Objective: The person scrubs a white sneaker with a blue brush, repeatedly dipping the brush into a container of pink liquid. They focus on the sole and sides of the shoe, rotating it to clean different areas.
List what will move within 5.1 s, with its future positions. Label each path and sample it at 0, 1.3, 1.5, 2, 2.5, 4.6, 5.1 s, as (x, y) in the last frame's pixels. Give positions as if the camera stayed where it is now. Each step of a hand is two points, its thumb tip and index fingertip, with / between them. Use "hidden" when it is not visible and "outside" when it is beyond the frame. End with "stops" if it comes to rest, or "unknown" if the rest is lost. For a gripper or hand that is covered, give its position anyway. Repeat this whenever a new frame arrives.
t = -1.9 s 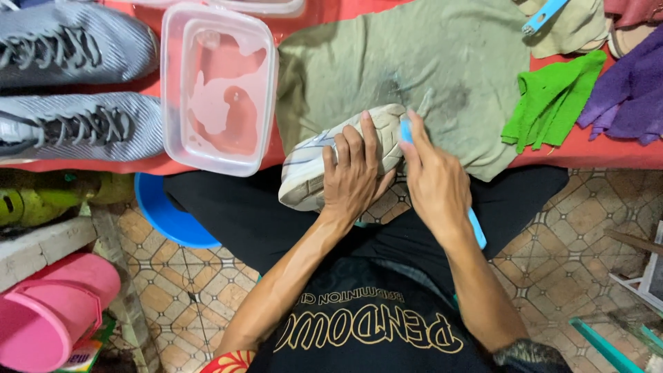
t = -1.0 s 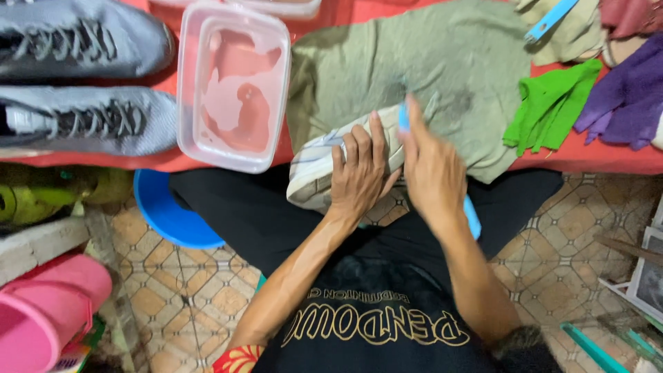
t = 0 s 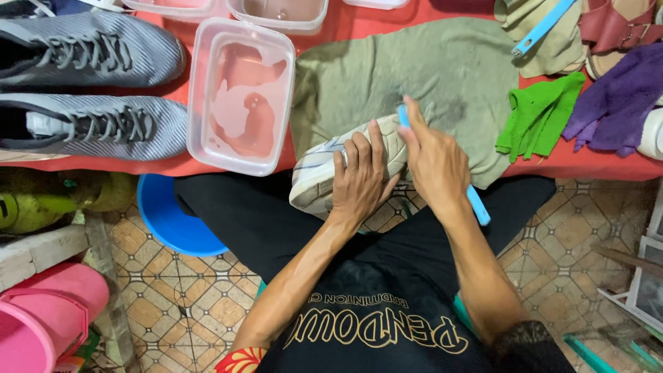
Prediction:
blue long-handled scrub brush: (443, 166) (452, 172) (433, 177) (433, 175) (430, 195) hidden (442, 189)
left hand: (398, 169)/(373, 126) (364, 163)/(363, 129) (361, 157)/(358, 135) (357, 150)/(355, 135) (384, 182)/(356, 135) (390, 185)/(359, 134) (395, 176)/(360, 129)
right hand: (404, 135)/(405, 105) (407, 134)/(413, 103) (391, 142)/(394, 105) (391, 138)/(391, 108) (393, 163)/(398, 131) unknown

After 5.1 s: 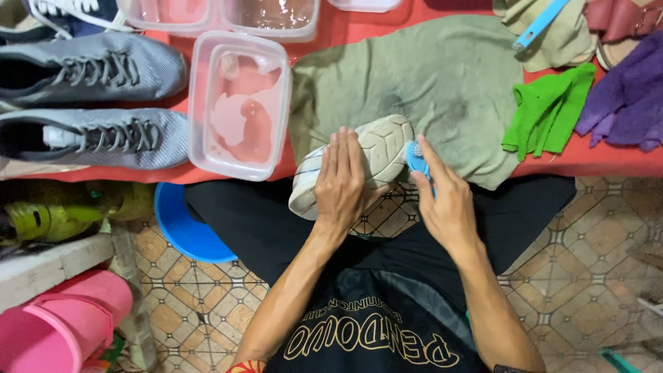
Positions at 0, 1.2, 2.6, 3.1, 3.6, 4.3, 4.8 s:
blue long-handled scrub brush: (438, 191) (444, 154) (430, 167) (423, 219) (432, 194) (424, 209) (357, 9)
left hand: (394, 180)/(354, 132) (392, 182)/(353, 135) (383, 170)/(354, 134) (367, 181)/(352, 127) (367, 185)/(350, 129) (363, 183)/(350, 129) (350, 174)/(352, 126)
right hand: (417, 164)/(420, 130) (427, 136)/(422, 103) (399, 140)/(401, 106) (400, 182)/(406, 150) (407, 174)/(414, 140) (402, 182)/(406, 151) (311, 2)/outside

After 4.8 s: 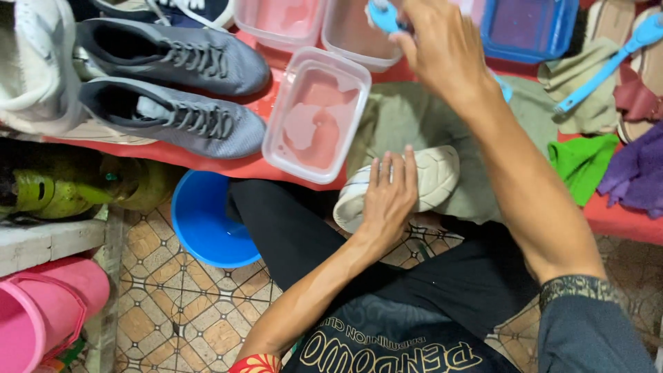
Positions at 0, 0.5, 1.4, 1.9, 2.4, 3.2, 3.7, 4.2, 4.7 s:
white sneaker with blue stripes: (397, 186) (400, 183) (418, 165) stops
blue long-handled scrub brush: (439, 52) (458, 115) (489, 221) (482, 214) (489, 213) (504, 207) (465, 220) (467, 220) (468, 237)
left hand: (390, 195)/(407, 149) (387, 189)/(403, 154) (416, 201)/(409, 153) (421, 197)/(408, 158) (419, 198)/(407, 158) (416, 205)/(411, 157) (418, 202)/(410, 155) (410, 206)/(400, 159) (413, 209)/(406, 161)

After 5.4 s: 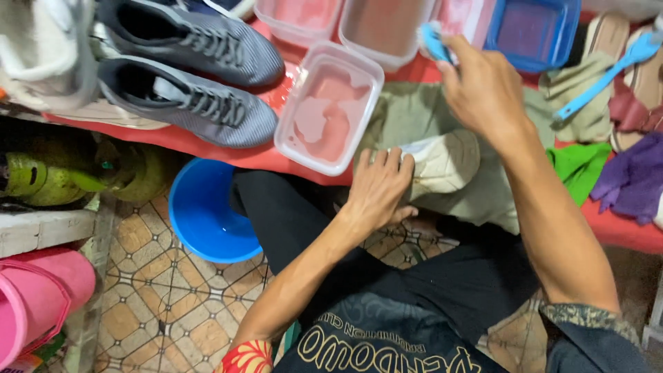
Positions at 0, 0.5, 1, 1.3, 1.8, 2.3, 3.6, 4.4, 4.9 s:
white sneaker with blue stripes: (421, 168) (440, 126) (508, 137) (482, 133) (464, 175) (417, 188) (452, 194) (437, 194) (433, 195)
blue long-handled scrub brush: (477, 85) (531, 174) (526, 176) (539, 157) (538, 123) (434, 17) (509, 231) (494, 219) (507, 211)
left hand: (411, 208)/(405, 158) (436, 185)/(409, 138) (488, 233)/(505, 172) (504, 180)/(516, 54) (473, 213)/(442, 149) (407, 235)/(394, 170) (436, 244)/(439, 161) (413, 246)/(417, 171) (412, 249)/(414, 175)
right hand: (446, 62)/(449, 43) (497, 136)/(503, 143) (486, 151)/(503, 145) (463, 170)/(504, 146) (534, 114)/(520, 110) (412, 13)/(406, 18) (483, 217)/(467, 182) (468, 202)/(454, 177) (475, 197)/(463, 177)

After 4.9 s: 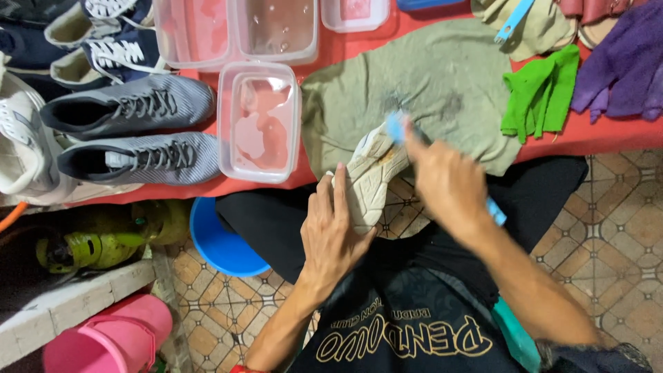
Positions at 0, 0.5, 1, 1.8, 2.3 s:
blue long-handled scrub brush: (445, 169) (445, 180) (444, 189) (428, 215) (436, 194)
right hand: (408, 165)/(395, 147) (414, 177)/(398, 154) (413, 179)/(400, 152) (409, 193)/(392, 165) (405, 182)/(392, 159)

